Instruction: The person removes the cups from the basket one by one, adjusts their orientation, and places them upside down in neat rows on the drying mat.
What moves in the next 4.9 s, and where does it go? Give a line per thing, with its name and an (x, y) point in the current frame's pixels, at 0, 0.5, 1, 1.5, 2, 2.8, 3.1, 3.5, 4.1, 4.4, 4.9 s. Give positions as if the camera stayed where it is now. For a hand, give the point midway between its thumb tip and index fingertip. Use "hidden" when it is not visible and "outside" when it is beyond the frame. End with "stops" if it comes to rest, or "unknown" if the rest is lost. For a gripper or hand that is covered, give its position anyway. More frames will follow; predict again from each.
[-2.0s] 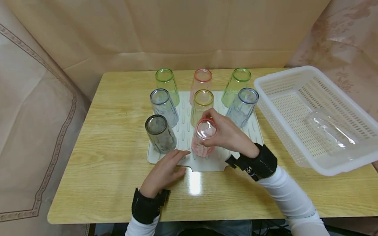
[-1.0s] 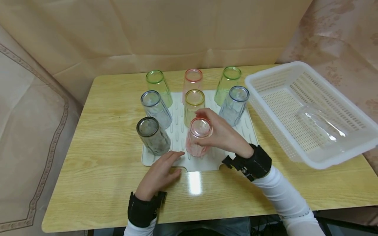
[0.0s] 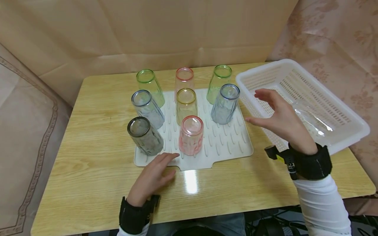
clear colorless cup: (310, 119) (310, 119) (310, 119) (310, 119) (310, 120) (306, 118) (305, 118) (305, 115) (304, 110) (304, 107) (300, 103)
left hand: (177, 163) (181, 166) (187, 170) (191, 172) (199, 174) (203, 176) (204, 176) (209, 176) (217, 171) (220, 169) (226, 161)
right hand: (252, 106) (295, 95) (312, 100) (315, 108) (310, 115) (306, 119) (306, 119) (306, 116) (305, 111) (305, 108) (301, 103)

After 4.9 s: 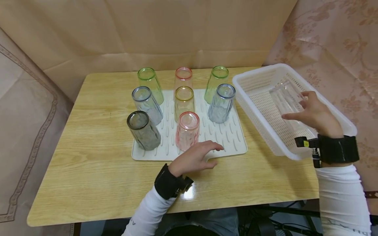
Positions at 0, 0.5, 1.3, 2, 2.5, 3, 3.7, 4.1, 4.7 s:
clear colorless cup: (289, 102) (281, 101) (275, 104) (260, 112) (251, 119) (244, 124) (243, 130) (235, 130) (230, 128)
left hand: (220, 156) (227, 149) (237, 139) (240, 118) (242, 113) (242, 114) (249, 125) (242, 124) (237, 121)
right hand: (292, 104) (285, 102) (278, 106) (265, 116) (255, 124) (246, 128) (241, 132) (245, 138) (249, 142)

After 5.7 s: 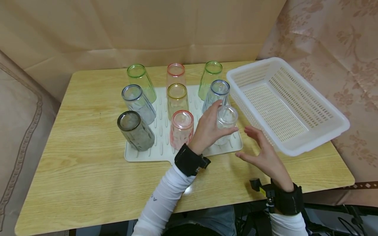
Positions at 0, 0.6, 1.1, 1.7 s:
left hand: (230, 114) (230, 111) (232, 109) (212, 97)

